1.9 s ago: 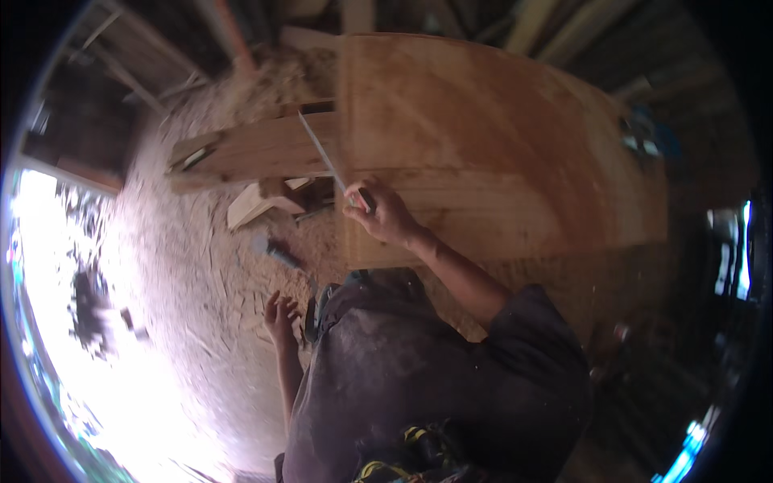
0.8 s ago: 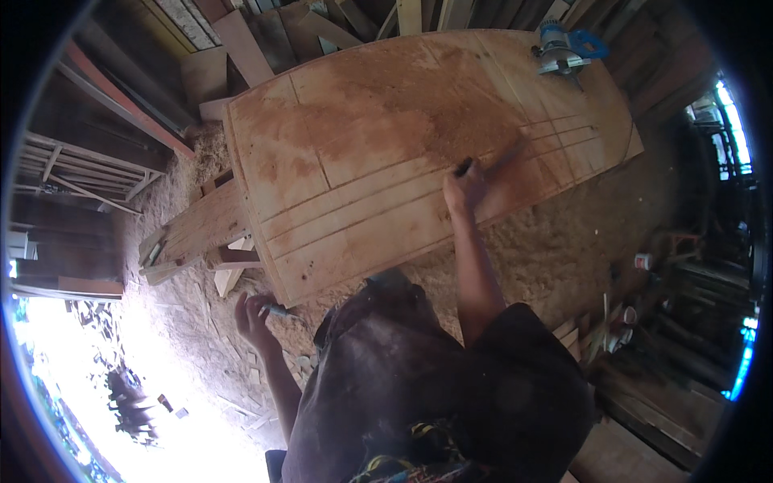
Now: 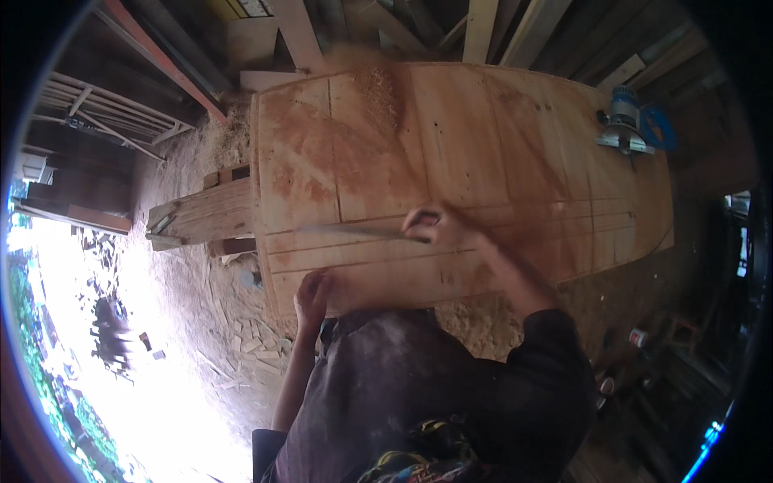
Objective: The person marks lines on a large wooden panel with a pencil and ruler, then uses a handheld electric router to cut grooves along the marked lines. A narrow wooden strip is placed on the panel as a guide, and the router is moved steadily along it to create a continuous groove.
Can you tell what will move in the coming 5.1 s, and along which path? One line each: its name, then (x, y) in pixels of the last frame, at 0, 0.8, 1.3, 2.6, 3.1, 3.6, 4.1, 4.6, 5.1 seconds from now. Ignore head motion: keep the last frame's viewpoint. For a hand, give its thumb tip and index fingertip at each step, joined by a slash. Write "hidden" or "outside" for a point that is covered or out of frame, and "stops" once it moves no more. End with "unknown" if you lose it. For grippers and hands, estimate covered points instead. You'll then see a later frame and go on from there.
metal try square with red handle: (377, 232) (336, 122) (365, 178) (390, 251) (496, 121) (333, 168) (348, 188) (438, 138) (586, 220)
left hand: (325, 279)/(324, 270) (325, 280)/(323, 274) (320, 275)/(320, 268) (319, 264)/(323, 264) (331, 275)/(322, 266) (387, 286)/(333, 269) (386, 285)/(333, 269) (384, 276)/(332, 258) (363, 347)/(344, 339)
right hand: (409, 224)/(408, 219) (360, 125)/(358, 125) (399, 182)/(399, 182) (383, 249)/(385, 242) (516, 139)/(514, 142) (360, 161)/(355, 160) (381, 181)/(378, 181) (447, 171)/(441, 167) (571, 229)/(570, 230)

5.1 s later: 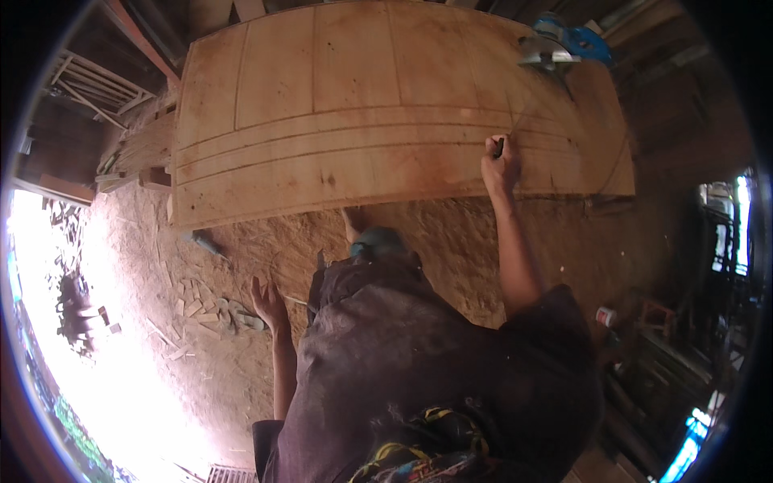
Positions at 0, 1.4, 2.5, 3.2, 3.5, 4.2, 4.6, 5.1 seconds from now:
metal try square with red handle: (505, 130) (587, 205) (614, 230) (515, 117) (562, 72) (567, 64) (534, 93) (540, 140)
blue electric groove cutter with fence: (557, 45) (557, 45) (545, 42) (497, 68) (490, 82) (501, 82) (493, 90) (503, 100)
left hand: (269, 282)/(253, 274) (495, 159)/(483, 148) (562, 25)/(549, 16) (491, 57)/(478, 32) (483, 81)/(468, 54) (502, 94)/(484, 67) (484, 92)/(471, 67) (497, 96)/(482, 74)
right hand: (487, 140)/(488, 143) (602, 250)/(600, 246) (613, 256)/(610, 254) (540, 132)/(537, 131) (562, 82)/(559, 82) (567, 69)/(566, 69) (555, 110)/(551, 111) (556, 157)/(550, 156)

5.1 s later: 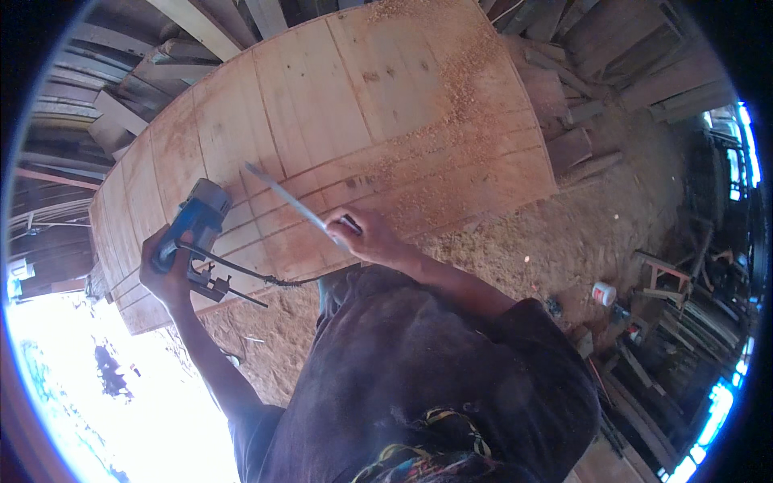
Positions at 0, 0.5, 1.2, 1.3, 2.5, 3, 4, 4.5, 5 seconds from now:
metal try square with red handle: (302, 210) (443, 163) (502, 193) (450, 191) (474, 51) (384, 28) (521, 170) (564, 166) (534, 117)
blue electric groove cutter with fence: (196, 232) (235, 217) (239, 233) (239, 234) (233, 227) (232, 230) (235, 221) (235, 219) (222, 231)
left hand: (186, 236)/(165, 226) (230, 223)/(206, 209) (260, 240)/(231, 217) (262, 242)/(234, 222) (233, 261)/(212, 265) (237, 265)/(214, 267) (224, 236)/(208, 248) (225, 232)/(204, 240) (200, 252)/(188, 258)
right hand: (335, 221)/(336, 216) (449, 192)/(450, 186) (498, 222)/(501, 217) (466, 232)/(467, 226) (467, 54)/(466, 57) (401, 29)/(400, 32) (525, 190)/(526, 186) (579, 199)/(575, 197) (555, 138)/(551, 139)

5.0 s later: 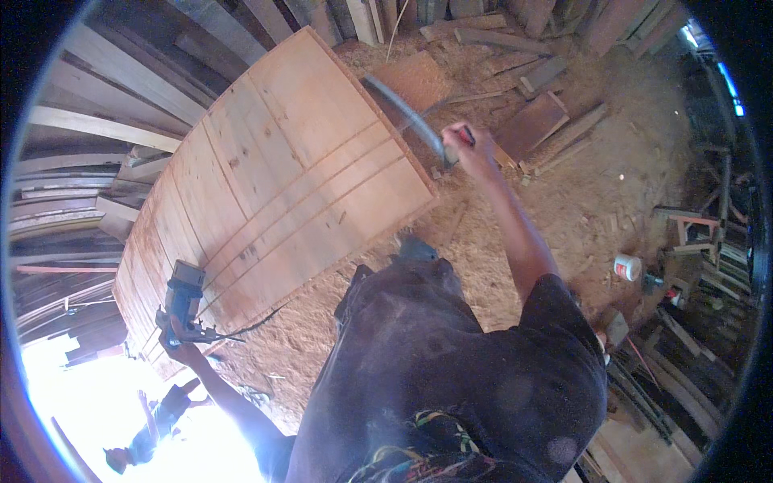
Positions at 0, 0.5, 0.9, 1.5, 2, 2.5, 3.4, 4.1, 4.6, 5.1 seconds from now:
metal try square with red handle: (413, 118) (318, 168) (344, 98) (285, 166) (324, 147) (333, 136) (298, 163) (295, 163) (253, 144) (130, 312)
blue electric groove cutter with fence: (184, 302) (184, 309) (189, 305) (187, 293) (188, 292) (187, 290) (189, 293) (184, 274) (184, 275) (174, 300)
left hand: (172, 318)/(169, 323) (177, 326)/(169, 325) (186, 316)/(178, 323) (183, 305)/(177, 312) (188, 293)/(176, 308) (196, 296)/(174, 302) (204, 316)/(180, 312) (188, 274)/(182, 281) (199, 283)/(169, 271) (206, 411)/(197, 395)
right hand: (447, 130)/(447, 132) (361, 164)/(359, 163) (337, 83)/(338, 83) (311, 148)/(313, 148) (342, 136)/(348, 134) (345, 161)/(353, 158) (314, 191)/(320, 186) (317, 201)/(321, 194) (279, 178)/(289, 174) (178, 351)/(173, 333)

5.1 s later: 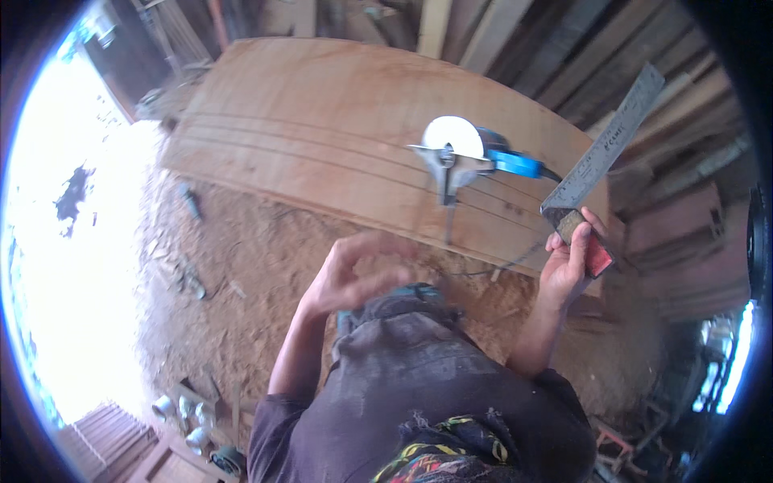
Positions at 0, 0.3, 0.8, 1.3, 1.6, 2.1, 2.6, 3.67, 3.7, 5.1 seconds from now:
metal try square with red handle: (595, 157) (342, 159) (258, 176) (251, 111) (248, 92) (191, 95) (188, 97) hidden hidden hidden
left hand: (403, 280)/(411, 249) outside outside unknown
right hand: (584, 224)/(583, 209) (369, 203)/(371, 198) (280, 197)/(285, 195) (253, 133)/(260, 135) (244, 121)/(251, 118) (187, 113)/(195, 110) (183, 121)/(203, 113) (310, 263)/(317, 263) (320, 271)/(326, 271) (506, 209)/(508, 185)

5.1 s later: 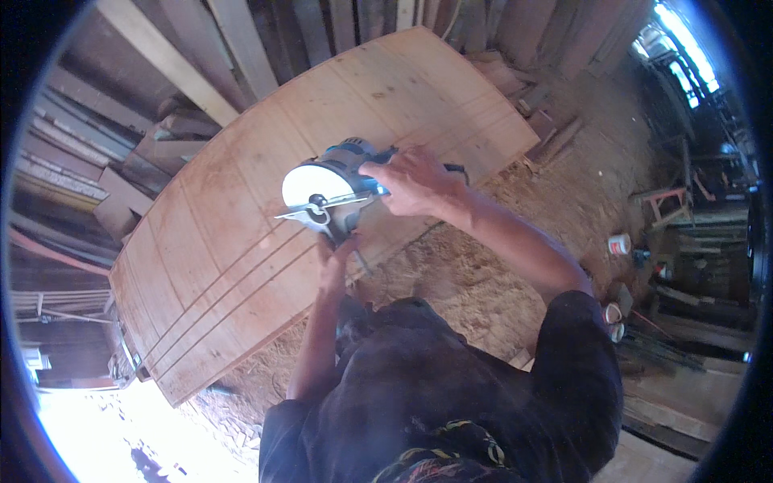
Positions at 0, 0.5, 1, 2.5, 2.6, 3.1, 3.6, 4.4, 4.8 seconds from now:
blue electric groove cutter with fence: (332, 187) (512, 235) (493, 315) (471, 291) stops
left hand: (356, 236)/(343, 220) (494, 259)/(474, 232) (459, 203)/(468, 158) (441, 192)/(457, 160) (450, 193)/(460, 161) (461, 207)/(451, 179) (477, 159)/(457, 144) (490, 156)/(459, 161) (507, 156)/(482, 154)
right hand: (390, 189)/(371, 170) (522, 281)/(534, 260) (487, 322)/(495, 327) (498, 306)/(494, 308) (509, 304)/(505, 306) (526, 259)/(522, 261) (566, 207)/(563, 209) (583, 156)/(580, 157) (534, 122)/(533, 126)

